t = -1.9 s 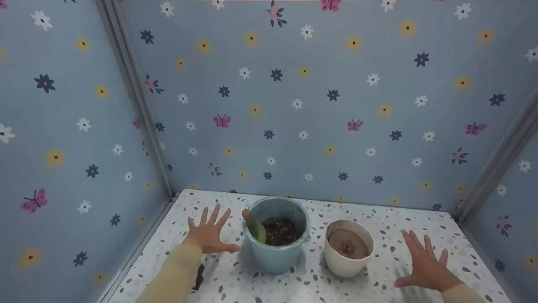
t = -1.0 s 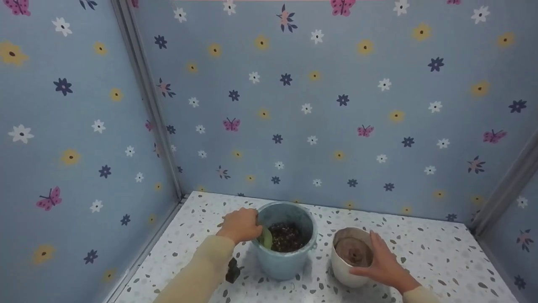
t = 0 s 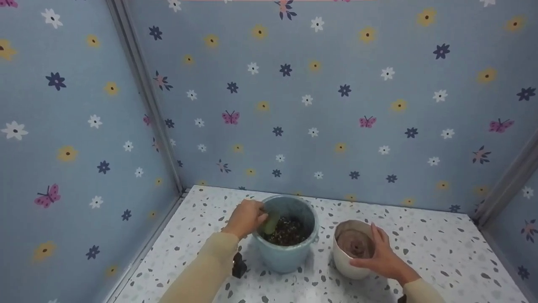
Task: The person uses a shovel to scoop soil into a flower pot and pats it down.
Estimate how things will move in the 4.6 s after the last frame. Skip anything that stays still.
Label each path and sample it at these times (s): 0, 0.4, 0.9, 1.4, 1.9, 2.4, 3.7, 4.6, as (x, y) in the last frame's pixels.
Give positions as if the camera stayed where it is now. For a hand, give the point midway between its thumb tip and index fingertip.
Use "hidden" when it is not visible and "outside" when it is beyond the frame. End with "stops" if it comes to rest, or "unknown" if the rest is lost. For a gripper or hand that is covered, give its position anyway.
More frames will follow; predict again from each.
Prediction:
small green shovel with wooden handle: (266, 221) (268, 222) (271, 223) (276, 229) (275, 230) (278, 228) (274, 225) (298, 212)
left hand: (261, 210) (260, 209) (264, 213) (267, 224) (268, 224) (271, 220) (261, 218) (284, 206)

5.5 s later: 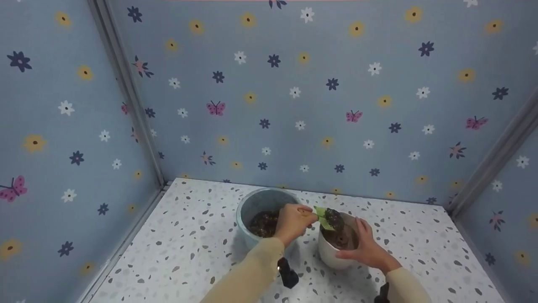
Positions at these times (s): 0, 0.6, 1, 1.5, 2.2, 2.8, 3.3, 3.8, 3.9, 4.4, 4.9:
small green shovel with wooden handle: (319, 216) (322, 217) (317, 213) (271, 197) (255, 205) (271, 211) (278, 217) (258, 221) (256, 218) (270, 221) (273, 218)
left hand: (308, 209) (312, 210) (305, 206) (261, 191) (244, 199) (262, 207) (268, 215) (250, 211) (250, 210) (259, 212) (261, 211)

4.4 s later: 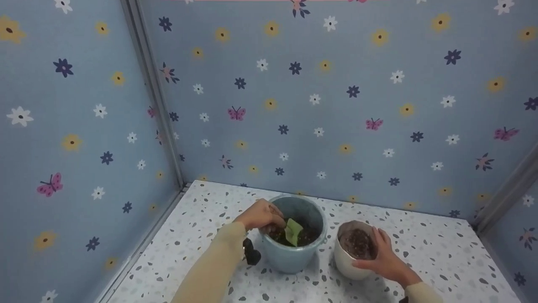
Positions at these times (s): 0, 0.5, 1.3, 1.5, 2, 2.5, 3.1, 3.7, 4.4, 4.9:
small green shovel with wooden handle: (288, 226) (291, 224) (287, 222) (286, 219) (295, 212) (324, 213) (342, 229) (345, 231) (316, 211) (284, 205)
left hand: (277, 217) (280, 216) (273, 214) (271, 211) (280, 205) (310, 207) (329, 219) (331, 222) (301, 204) (271, 197)

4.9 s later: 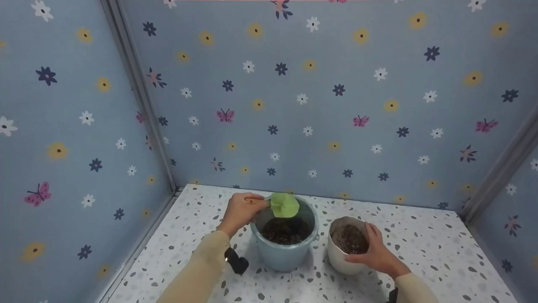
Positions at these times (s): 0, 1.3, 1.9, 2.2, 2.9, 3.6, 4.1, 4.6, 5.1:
small green shovel with wooden handle: (275, 204) (271, 224) (287, 220) (283, 220) (275, 220) (283, 214) (301, 215) (318, 219) (322, 223)
left hand: (261, 197) (256, 211) (274, 214) unknown

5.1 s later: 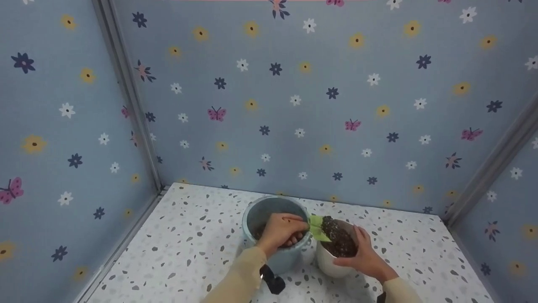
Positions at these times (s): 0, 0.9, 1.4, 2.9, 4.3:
small green shovel with wooden handle: (313, 226) (318, 221) (327, 232) (296, 223) (254, 223)
left hand: (299, 219) (308, 215) (319, 225) (286, 214) (247, 212)

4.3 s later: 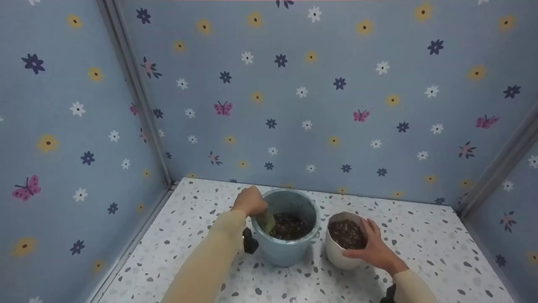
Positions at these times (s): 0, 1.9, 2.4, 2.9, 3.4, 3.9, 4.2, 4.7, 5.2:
small green shovel with wooden handle: (263, 216) (285, 221) (290, 220) (290, 220) (291, 220) (290, 220) (289, 219) (287, 217) (286, 212)
left hand: (256, 205) (274, 212) (279, 211) (275, 213) (281, 211) (277, 213) (276, 212) (273, 212) (273, 206)

